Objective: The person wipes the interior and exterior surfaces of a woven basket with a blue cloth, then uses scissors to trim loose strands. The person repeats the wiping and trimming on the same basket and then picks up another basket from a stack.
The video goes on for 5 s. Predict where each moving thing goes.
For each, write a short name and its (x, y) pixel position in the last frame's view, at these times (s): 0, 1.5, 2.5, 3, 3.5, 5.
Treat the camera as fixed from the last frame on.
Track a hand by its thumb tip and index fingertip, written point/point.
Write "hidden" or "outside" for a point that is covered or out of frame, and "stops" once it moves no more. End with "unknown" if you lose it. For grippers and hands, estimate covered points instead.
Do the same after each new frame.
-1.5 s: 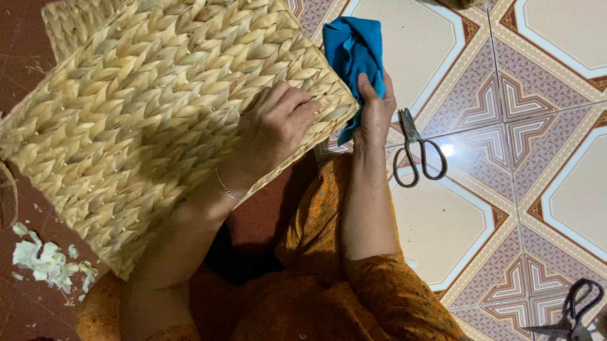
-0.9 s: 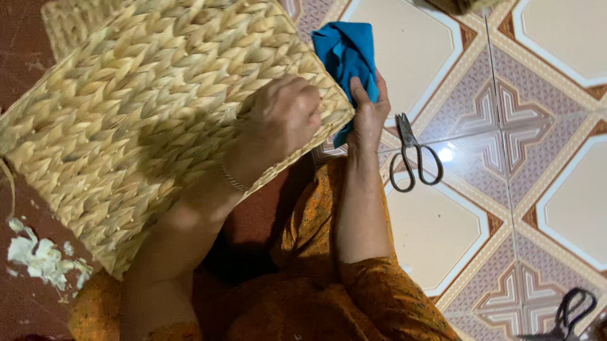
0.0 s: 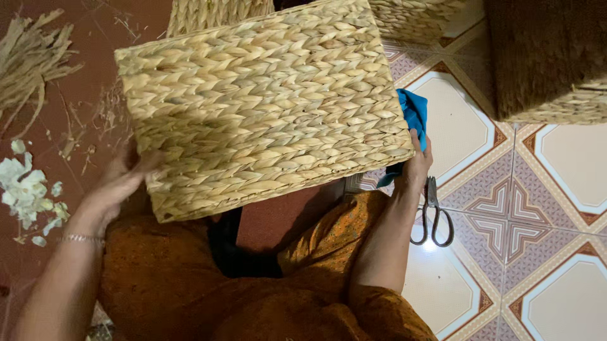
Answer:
large woven basket: (266, 109) (193, 48) (225, 37) (219, 38) (219, 41) (229, 34)
woven basket: (550, 43) (550, 43) (550, 43) (550, 43) outside hidden
blue cloth: (412, 118) (332, 112) (348, 150) stops
left hand: (162, 158)/(126, 136) (106, 35)/(84, 23) (232, 117)/(222, 63) (226, 118)/(214, 64) (235, 116)/(224, 60) (239, 112)/(226, 57)
right hand: (414, 132)/(415, 127) (324, 126)/(340, 106) unknown

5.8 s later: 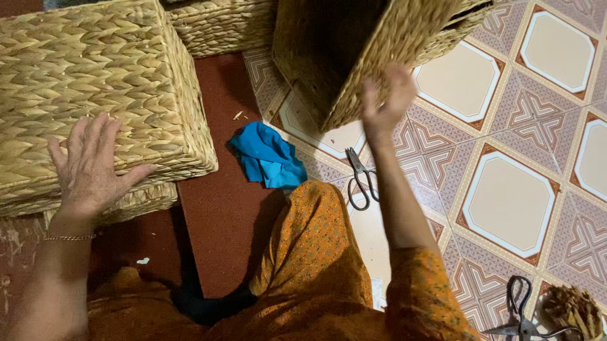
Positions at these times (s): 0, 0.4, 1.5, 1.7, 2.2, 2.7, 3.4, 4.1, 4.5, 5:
large woven basket: (95, 99) (95, 99) (121, 130) stops
woven basket: (360, 47) (368, 53) (264, 83) (275, 89) (265, 94) (258, 98) (270, 113) (286, 123) (283, 138) (299, 134)
blue cloth: (267, 156) (267, 156) (267, 156) (267, 156) (284, 168) (234, 203) (398, 194) (400, 177) (431, 159) (350, 111)
left hand: (154, 173)/(117, 123) (153, 170)/(116, 120) (223, 169)/(182, 94) (239, 149)/(194, 80) (206, 143)/(170, 85) (178, 162)/(148, 112) (286, 201)/(250, 159) (260, 232)/(264, 217) (219, 208)/(206, 201) (269, 195)/(243, 168)
right hand: (366, 78)/(389, 61) (427, 33)/(457, 12) (206, 193)/(206, 170) (229, 211)/(230, 190) (250, 168)/(261, 140) (258, 213)/(256, 195) (393, 208)/(419, 195) (396, 190)/(416, 176) (419, 169)/(425, 163) (341, 145)/(366, 96)

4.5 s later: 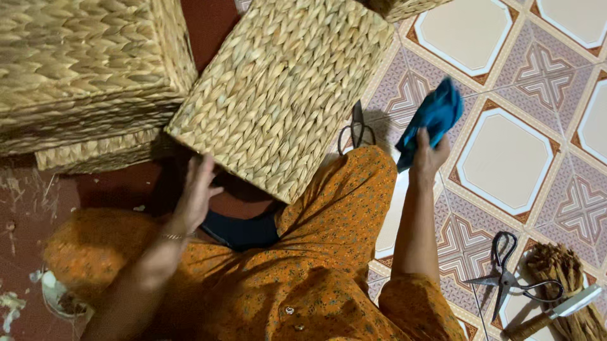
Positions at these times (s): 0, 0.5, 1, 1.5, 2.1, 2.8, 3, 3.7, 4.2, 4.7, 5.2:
woven basket: (280, 95) (293, 91) (300, 91) (331, 77) (335, 77) (335, 69) (333, 72) (342, 74) (347, 80) (354, 72) (349, 78)
blue cloth: (432, 118) (348, 61) (406, 34) (449, 84) (464, 138) (440, 169) (440, 169) (438, 158) (507, 89) (261, 117) (478, 66)
small black scissors: (357, 131) (357, 131) (357, 131) (357, 131) (357, 131) (385, 150) (403, 169) (400, 221) stops
left hand: (212, 161)/(200, 155) (262, 148)/(236, 121) (270, 152)/(241, 123) (258, 87)/(225, 57) (336, 105)/(337, 107) (338, 95)/(335, 95) (337, 93)/(336, 92) (273, 126)/(237, 97) (292, 165)/(269, 124) (288, 167)/(281, 137) (296, 166)/(284, 141)
right hand: (419, 128)/(426, 122) (338, 98)/(366, 43) (398, 30)/(419, 1) (439, 93)/(462, 88) (449, 144)/(480, 141) (339, 169)/(351, 152) (372, 172)/(374, 166) (423, 169)/(455, 149) (499, 121)/(523, 105) (290, 149)/(275, 127) (480, 86)/(487, 68)

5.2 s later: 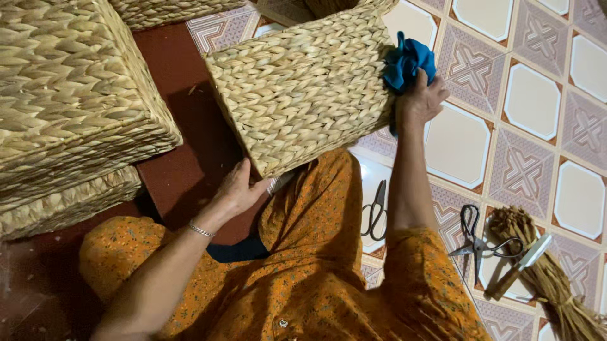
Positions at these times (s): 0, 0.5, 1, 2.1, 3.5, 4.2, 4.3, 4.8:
woven basket: (303, 90) (313, 82) stops
blue cloth: (409, 66) (246, 125) (222, 121) (287, 103) (292, 117) (307, 114) (308, 115) (329, 96)
left hand: (269, 179)/(253, 157) (241, 154)/(228, 127) (206, 110)/(190, 89) (229, 110)/(204, 93) (166, 102)/(156, 92) (261, 168)/(274, 159) (260, 168)/(269, 163) (181, 86)/(194, 81)
right hand: (414, 83)/(416, 67) (259, 144)/(260, 122) (268, 118)/(269, 96) (335, 95)/(349, 75) (419, 113)/(417, 109) (432, 108)/(428, 123) (443, 117)/(444, 128) (472, 56)/(463, 76)

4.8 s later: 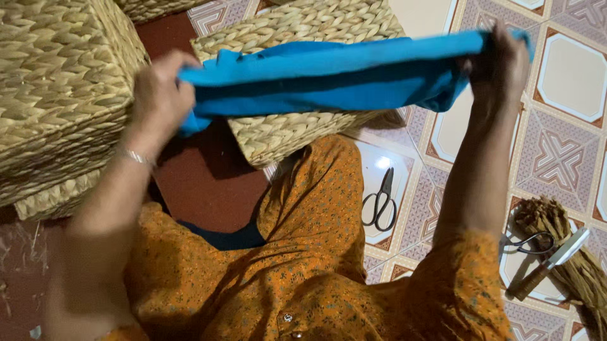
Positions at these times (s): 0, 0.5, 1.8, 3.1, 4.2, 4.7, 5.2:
blue cloth: (332, 78) (276, 11) (287, 82) (290, 97) hidden hidden outside
left hand: (181, 75)/(193, 68) outside (236, 160)/(240, 158) (260, 181)/(249, 156) unknown
right hand: (500, 23)/(489, 48) outside (278, 152)/(278, 142) (345, 40)/(351, 42) unknown

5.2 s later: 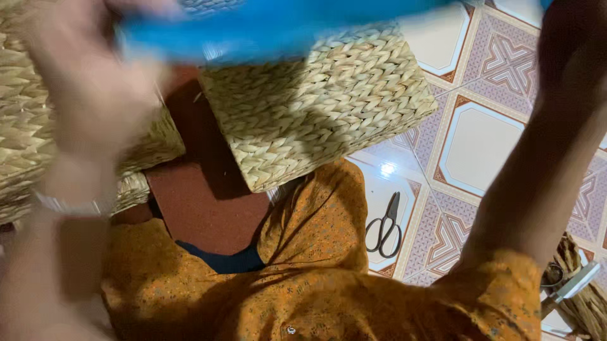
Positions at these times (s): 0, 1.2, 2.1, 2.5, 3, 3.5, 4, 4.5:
blue cloth: (275, 27) (299, 89) (305, 113) (298, 104) (225, 133) (328, 100) (393, 73) (260, 119)
left hand: (181, 71)/(185, 70) (260, 155)/(257, 124) (262, 129)/(251, 100) (277, 142)/(264, 102) (218, 142)/(232, 126) (225, 160)/(219, 133) (196, 174)/(194, 149) (155, 177)/(150, 156)
right hand: (542, 24)/outside (365, 126)/(360, 96) (344, 88)/(360, 59) (311, 101)/(317, 83) (238, 164)/(239, 112) (323, 122)/(350, 78) (379, 94)/(396, 73) (296, 134)/(280, 118)

